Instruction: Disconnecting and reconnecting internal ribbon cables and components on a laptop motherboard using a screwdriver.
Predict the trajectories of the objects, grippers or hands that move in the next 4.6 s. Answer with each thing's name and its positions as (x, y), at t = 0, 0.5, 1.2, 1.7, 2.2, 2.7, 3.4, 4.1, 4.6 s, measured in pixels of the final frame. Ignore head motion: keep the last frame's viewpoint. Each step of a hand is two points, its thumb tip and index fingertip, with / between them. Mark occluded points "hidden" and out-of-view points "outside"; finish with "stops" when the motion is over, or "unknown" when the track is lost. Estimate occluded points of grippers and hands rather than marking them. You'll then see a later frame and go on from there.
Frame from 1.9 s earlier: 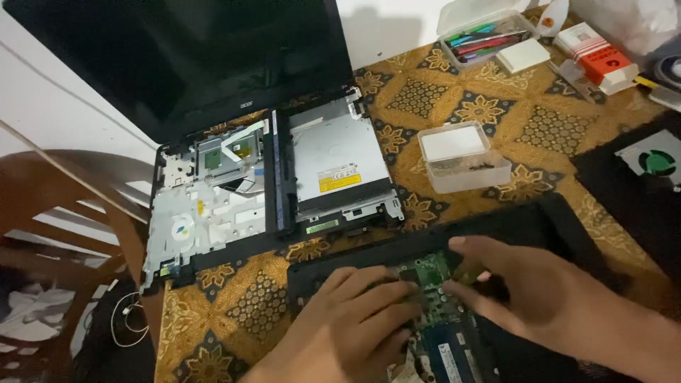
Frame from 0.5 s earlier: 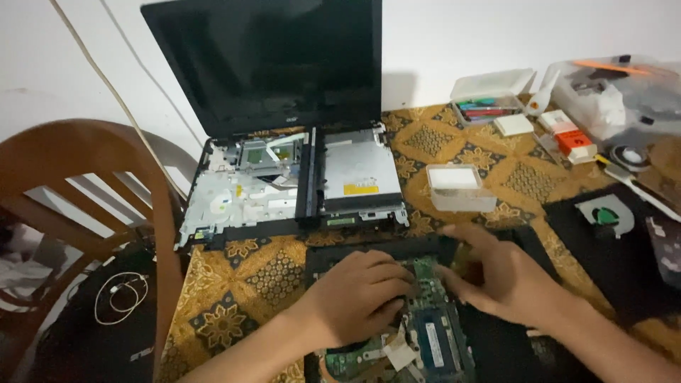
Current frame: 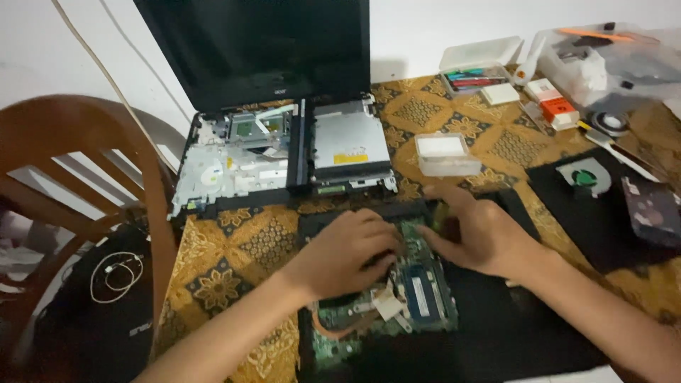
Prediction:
right hand: (426, 232)/(421, 186) (430, 234)/(421, 188) (431, 232)/(429, 179) (434, 229)/(431, 177) (435, 224)/(435, 180) (438, 223)/(448, 183) stops

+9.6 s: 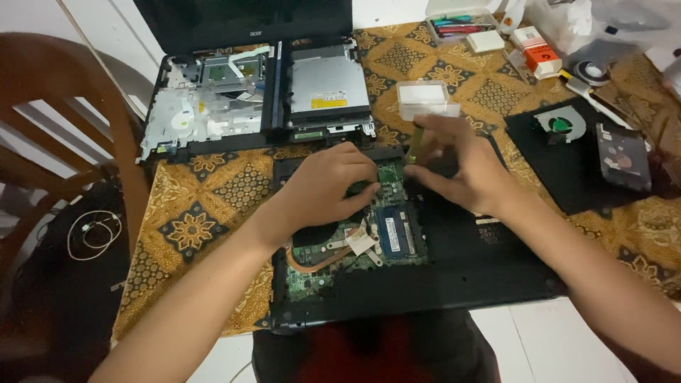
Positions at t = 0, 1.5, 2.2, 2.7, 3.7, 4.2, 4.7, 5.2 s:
green screwdriver: (415, 145) (416, 143) (423, 140) (422, 142) (434, 162) (446, 183) (430, 160) (430, 161)
left hand: (376, 188)/(374, 187) (375, 187)/(374, 185) (378, 188)/(375, 186) (376, 186)/(374, 185) (379, 172)/(371, 180) stops
right hand: (410, 169)/(417, 117) (411, 163)/(417, 110) (421, 160)/(428, 104) (414, 163)/(425, 114) (432, 195)/(417, 136) (435, 197)/(425, 170) (437, 177)/(422, 140) (435, 182)/(420, 147)

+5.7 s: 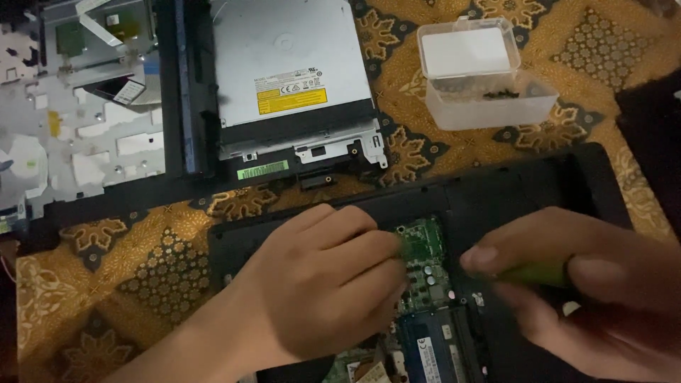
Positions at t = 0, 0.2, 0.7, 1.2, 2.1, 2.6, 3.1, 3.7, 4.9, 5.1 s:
green screwdriver: (532, 273) (557, 276) (553, 298) outside (666, 87) (591, 102) (563, 115) (582, 117) (567, 290) (561, 297)
small clear plastic screw box with hinged lid: (484, 83) (484, 83) (484, 83) (484, 83) (510, 77) (500, 73) (489, 87) (435, 57) stops
left hand: (411, 277)/(400, 274) (412, 275)/(403, 274) (440, 300)/(427, 279) (456, 178)/(458, 166) (479, 102)/(480, 90) (487, 60)/outside (475, 67)/(477, 31) (403, 41)/outside outside/(483, 291) outside/(472, 285)
right hand: (529, 283)/(484, 258) (551, 275)/(491, 251) (602, 278)/(502, 273) outside (644, 95)/(630, 58) (567, 128)/(564, 118) (544, 140)/(537, 127) (556, 139)/(559, 136) (520, 293)/(521, 295) (494, 300)/(527, 321)

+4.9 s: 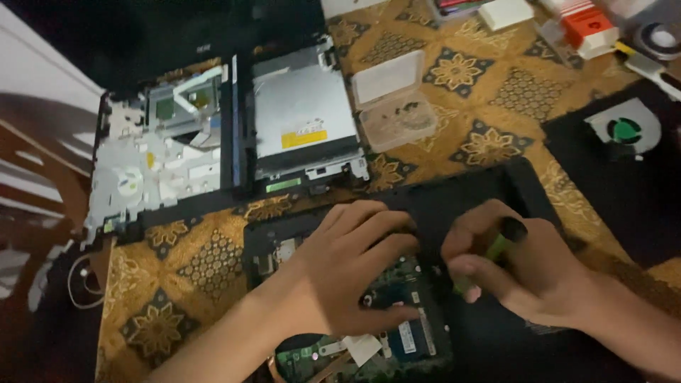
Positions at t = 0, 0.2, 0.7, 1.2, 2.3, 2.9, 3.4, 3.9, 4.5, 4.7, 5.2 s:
green screwdriver: (490, 253) (493, 264) (505, 288) hidden hidden (472, 301) (459, 303) (466, 306) (464, 300) (467, 301) (487, 300)
left hand: (420, 311)/(420, 246) (413, 310)/(414, 244) (409, 308)/(409, 247) (409, 304)/(410, 244) (405, 298)/(410, 244) (403, 300)/(404, 247) (403, 302)/(406, 246) (403, 300)/(407, 246) (405, 296)/(408, 242) stops
right hand: (454, 255)/(463, 263) (445, 269)/(473, 286) (458, 303)/(444, 284) (442, 321)/(485, 322) (448, 317)/(497, 354) (455, 322)/(444, 291) (449, 325)/(480, 309) (487, 351)/(458, 309) (478, 333)/(453, 287) (485, 327)/(456, 297) (497, 282)/(485, 281)

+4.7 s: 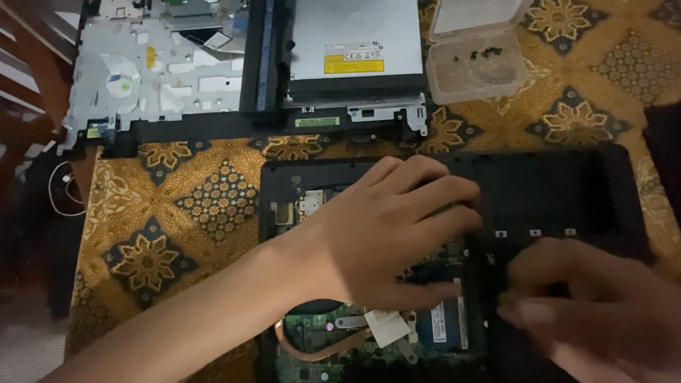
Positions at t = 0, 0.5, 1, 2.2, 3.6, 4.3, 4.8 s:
green screwdriver: (511, 300) (524, 299) (522, 313) (511, 308) (515, 311) (517, 314) (514, 308)
right hand: (525, 331)/(500, 294) (541, 283)/(525, 278) (530, 310)/(486, 293) (523, 312)/(481, 294) (535, 314)/(491, 294) (523, 305)/(473, 297) (520, 308)/(476, 298)

